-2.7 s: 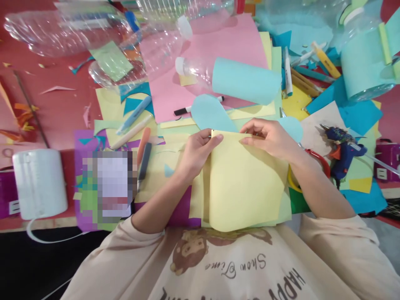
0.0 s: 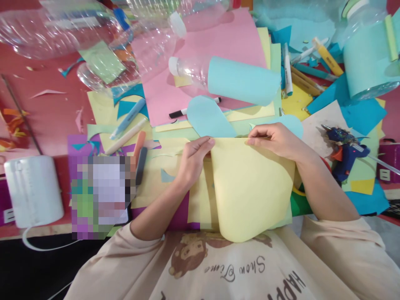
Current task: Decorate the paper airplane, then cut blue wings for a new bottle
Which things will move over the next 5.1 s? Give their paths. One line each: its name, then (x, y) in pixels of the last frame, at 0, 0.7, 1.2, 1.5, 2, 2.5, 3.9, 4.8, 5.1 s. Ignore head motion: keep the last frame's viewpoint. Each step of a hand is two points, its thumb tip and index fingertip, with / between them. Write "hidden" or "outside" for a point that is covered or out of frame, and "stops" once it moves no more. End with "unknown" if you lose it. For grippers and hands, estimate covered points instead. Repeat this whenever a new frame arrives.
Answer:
pale yellow paper sheet: (251, 187) (251, 188) (249, 192) (250, 189) (251, 184) (247, 178) (246, 165) (247, 174) (247, 173)
left hand: (214, 139)/(202, 155) (220, 146)/(226, 137) (222, 146)/(228, 142) (221, 144)/(222, 132) (224, 143)/(213, 117) (222, 145)/(220, 127) (203, 167)/(202, 182) (231, 160)/(228, 136) (230, 171)/(227, 146)
right hand: (245, 142)/(249, 147) (244, 144)/(249, 148) (241, 143)/(245, 148) (228, 142)/(236, 149) (233, 136)/(242, 143) (237, 130)/(246, 136) (248, 115)/(254, 123) (244, 127)/(244, 133) (244, 128)/(246, 133)

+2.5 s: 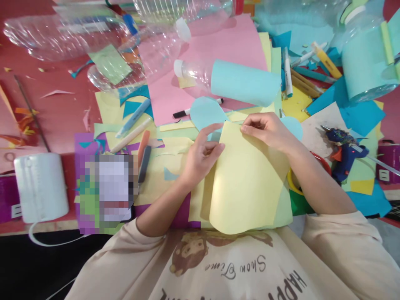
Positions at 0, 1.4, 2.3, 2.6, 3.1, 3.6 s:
pale yellow paper sheet: (248, 177) (247, 164) (248, 173) stops
left hand: (224, 144)/(222, 127) (205, 165)/(204, 180) (232, 159)/(229, 136) (231, 170)/(228, 145) (219, 192)/(222, 167) (204, 216)/(211, 195)
right hand: (239, 129)/(247, 136) (249, 116)/(255, 123) (245, 128)/(245, 133) stops

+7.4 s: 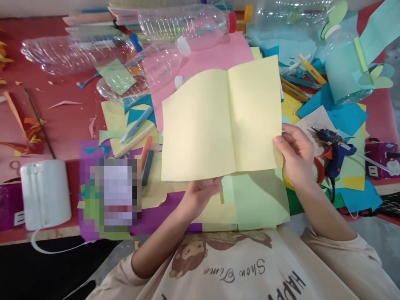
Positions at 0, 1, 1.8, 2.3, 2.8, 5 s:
pale yellow paper sheet: (225, 123) (233, 170) (218, 166) (209, 164) (207, 161) (213, 171)
scissors with red and yellow handles: (306, 167) (306, 167) (291, 153) (317, 148) hidden (295, 167)
light blue paper wing: (283, 129) (283, 129) (283, 129) (285, 130) (273, 133) (273, 133)
right hand: (274, 137)/(271, 129) (262, 132)/(258, 133) (292, 166)/(300, 148) (317, 169)/(315, 150) unknown

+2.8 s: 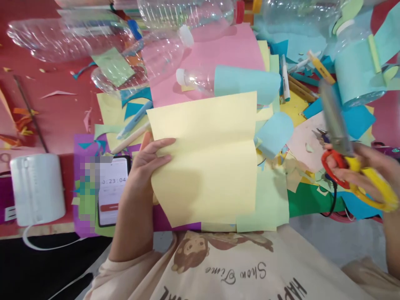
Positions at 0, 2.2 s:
pale yellow paper sheet: (208, 160) (214, 171)
left hand: (176, 156)/(171, 142) (182, 162)/(179, 144)

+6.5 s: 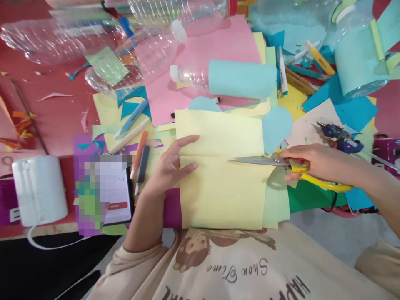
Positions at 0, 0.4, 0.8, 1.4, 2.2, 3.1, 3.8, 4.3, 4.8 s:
pale yellow paper sheet: (223, 168) (224, 169) (225, 169) (227, 169) (228, 169) (237, 165) stops
scissors with red and yellow handles: (288, 164) (283, 164) (284, 164) (282, 165) (281, 165) (287, 159) (286, 159) (281, 160) (280, 159)
right hand: (281, 173)/(279, 166) (277, 178)/(276, 169) (277, 178)/(276, 169) (276, 179)/(279, 169) (275, 179)/(275, 169) (277, 171)/(281, 162) (277, 171)/(282, 164) (273, 172)/(276, 163) (271, 173)/(274, 163)

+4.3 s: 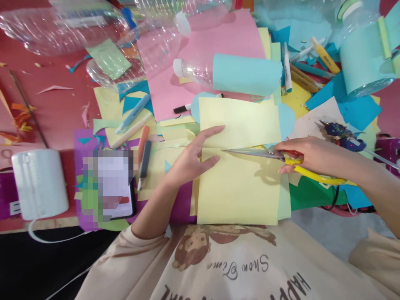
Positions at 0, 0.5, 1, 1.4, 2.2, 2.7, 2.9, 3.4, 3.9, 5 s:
scissors with red and yellow handles: (283, 157) (282, 157) (282, 157) (276, 158) (281, 158) (281, 158) (279, 158) (276, 158) (273, 158) (270, 158)
right hand: (275, 169)/(278, 161) (273, 170)/(276, 161) (273, 169)/(276, 162) (268, 169)/(270, 161) (272, 169)/(275, 162) (274, 169)/(275, 161) (270, 169)/(272, 161) unknown

